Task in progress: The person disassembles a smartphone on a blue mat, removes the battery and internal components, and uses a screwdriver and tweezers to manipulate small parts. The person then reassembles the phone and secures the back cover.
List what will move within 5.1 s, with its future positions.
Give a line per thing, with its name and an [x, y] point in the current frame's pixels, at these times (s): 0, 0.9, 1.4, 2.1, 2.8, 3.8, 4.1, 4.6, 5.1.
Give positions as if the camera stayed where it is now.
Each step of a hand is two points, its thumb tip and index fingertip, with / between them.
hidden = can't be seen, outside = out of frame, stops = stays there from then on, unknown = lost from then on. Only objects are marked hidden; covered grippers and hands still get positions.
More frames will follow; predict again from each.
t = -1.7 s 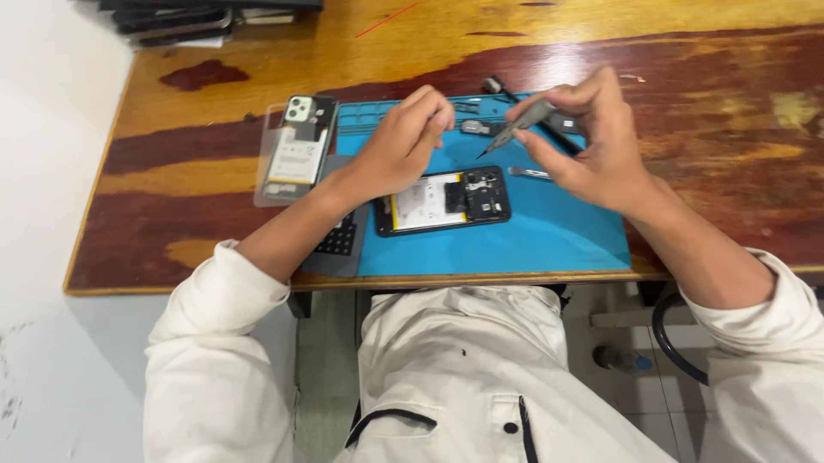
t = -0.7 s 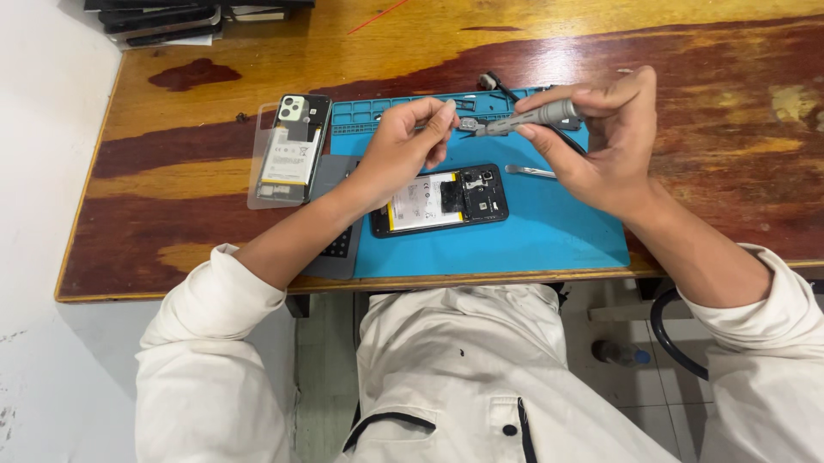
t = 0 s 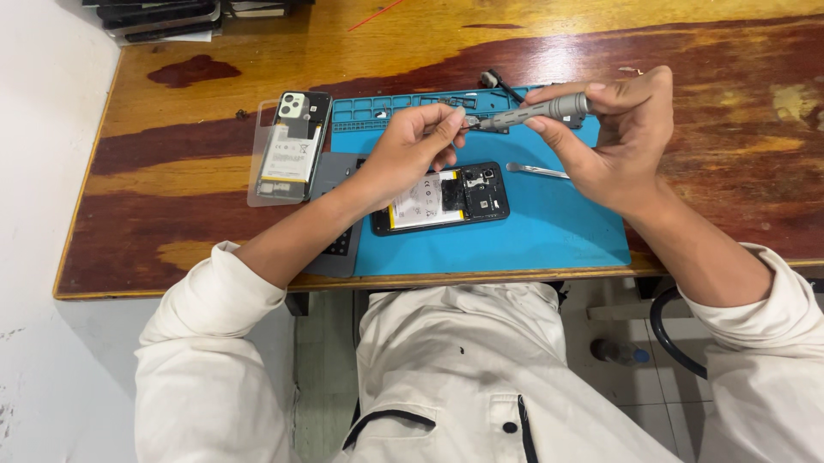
gray precision screwdriver: [530, 113] [542, 116] [510, 160] [518, 147] [547, 115] [542, 116] [540, 117] [502, 162] [501, 161]
left hand: [459, 116]/[466, 136] [478, 149]/[478, 161] [466, 211]/[476, 211] [480, 206]/[478, 197] [471, 134]/[467, 162] [472, 134]/[468, 159] [472, 135]/[472, 160] [464, 191]/[470, 202] [469, 196]/[462, 212]
right hand: [538, 119]/[601, 97] [543, 119]/[603, 93] [503, 165]/[531, 132] [514, 150]/[550, 115] [554, 109]/[619, 83] [548, 112]/[609, 85] [546, 111]/[605, 85] [501, 161]/[525, 129] [500, 167]/[521, 130]

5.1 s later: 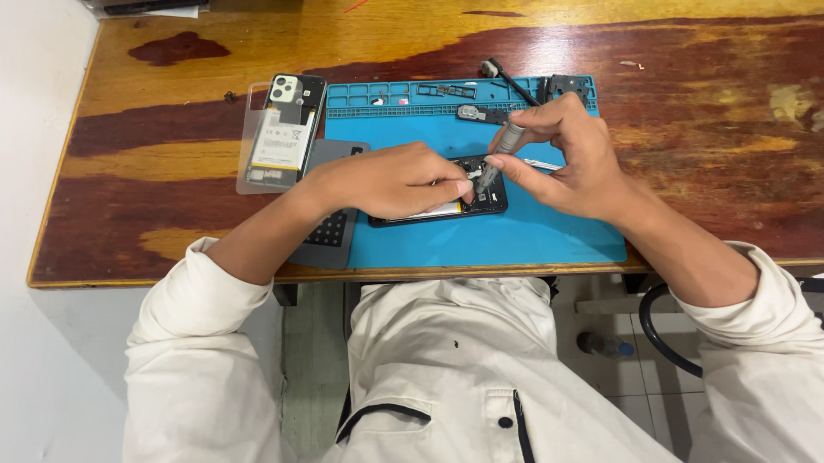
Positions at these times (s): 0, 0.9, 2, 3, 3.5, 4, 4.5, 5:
gray precision screwdriver: [500, 154] [491, 172] [484, 176] [515, 129] [522, 119] [522, 117] [526, 110] [508, 132]
left hand: [465, 189]/[458, 204] [452, 153]/[457, 161] [457, 125]/[446, 124] [464, 120]/[453, 150] [459, 114]/[450, 144] [461, 118]/[454, 145] [461, 123]/[465, 144] [475, 157]/[474, 174]
right hand: [498, 160]/[521, 123] [498, 184]/[499, 148] [499, 202]/[485, 162] [510, 146]/[549, 112] [527, 128]/[583, 102] [525, 129]/[580, 103] [525, 116]/[576, 89] [507, 139]/[528, 106]

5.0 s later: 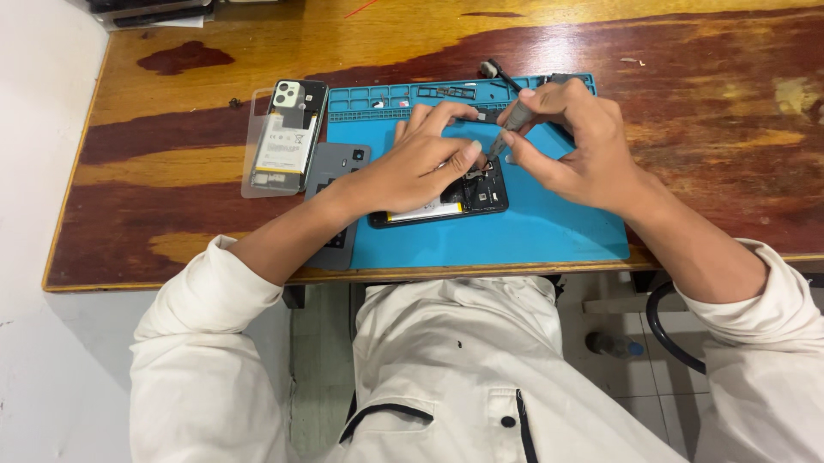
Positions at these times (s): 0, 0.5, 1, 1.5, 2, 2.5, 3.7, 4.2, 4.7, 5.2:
black smartphone with exposed battery: [438, 194] [438, 194] [438, 194] [438, 194] [440, 191] [441, 190] [431, 161] [403, 193] [410, 187] [378, 113]
gray precision screwdriver: [509, 131] [502, 135] [500, 130] [502, 129] [591, 36] [553, 98] [584, 87] [574, 92] [558, 95] [576, 74]
black cleaning brush: [520, 90] [520, 90] [520, 90] [520, 90] [520, 90] [520, 90] [520, 90] [520, 90] [527, 94] [550, 48]
left hand: [476, 157]/[476, 174] [477, 158]/[473, 174] [468, 136]/[477, 150] [467, 132]/[480, 134] [475, 203]/[484, 161] [469, 191]/[463, 144] [436, 171]/[423, 112] [405, 199]/[393, 125] [411, 173]/[399, 118] [326, 53]/[406, 59]
right hand: [507, 138]/[528, 105] [505, 144]/[521, 118] [502, 146]/[519, 117] [503, 140]/[507, 97] [578, 51]/[590, 18] [533, 104]/[531, 73] [555, 93]/[557, 86] [547, 101]/[548, 92] [536, 120]/[553, 105] [554, 77]/[574, 64]

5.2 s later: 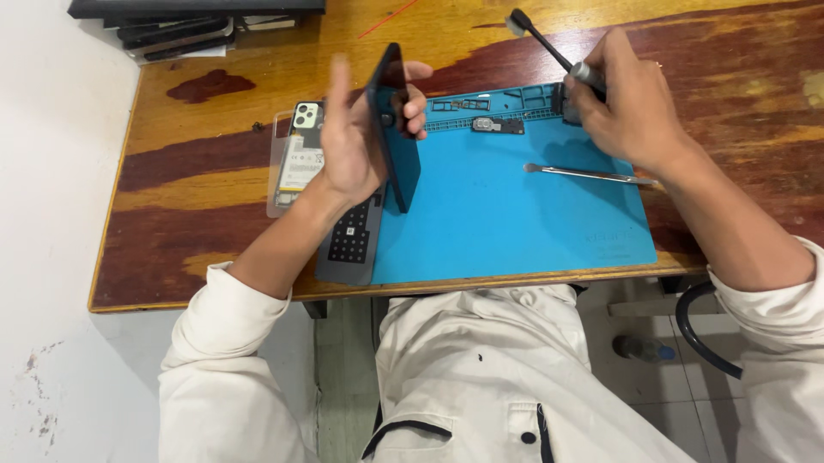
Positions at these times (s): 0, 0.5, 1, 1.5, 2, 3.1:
black smartphone with exposed battery: [394, 129] [377, 122] [385, 128] [378, 121] [369, 118] [378, 133]
gray precision screwdriver: [591, 77] [507, 128] [425, 126] [428, 109] [427, 109] [435, 137]
black cleaning brush: [564, 62] [461, 128] [375, 122] [384, 97] [393, 92] [367, 125]
left hand: [342, 75]/[420, 74] [298, 67]/[388, 59] [306, 70]/[394, 50] [295, 72]/[381, 41] [272, 61]/[374, 28] [293, 76]/[386, 50]
right hand: [569, 82]/[589, 68] [479, 130]/[488, 125] [390, 130]/[417, 132] [380, 93]/[396, 99] [392, 105]/[414, 111] [404, 131]/[426, 132]

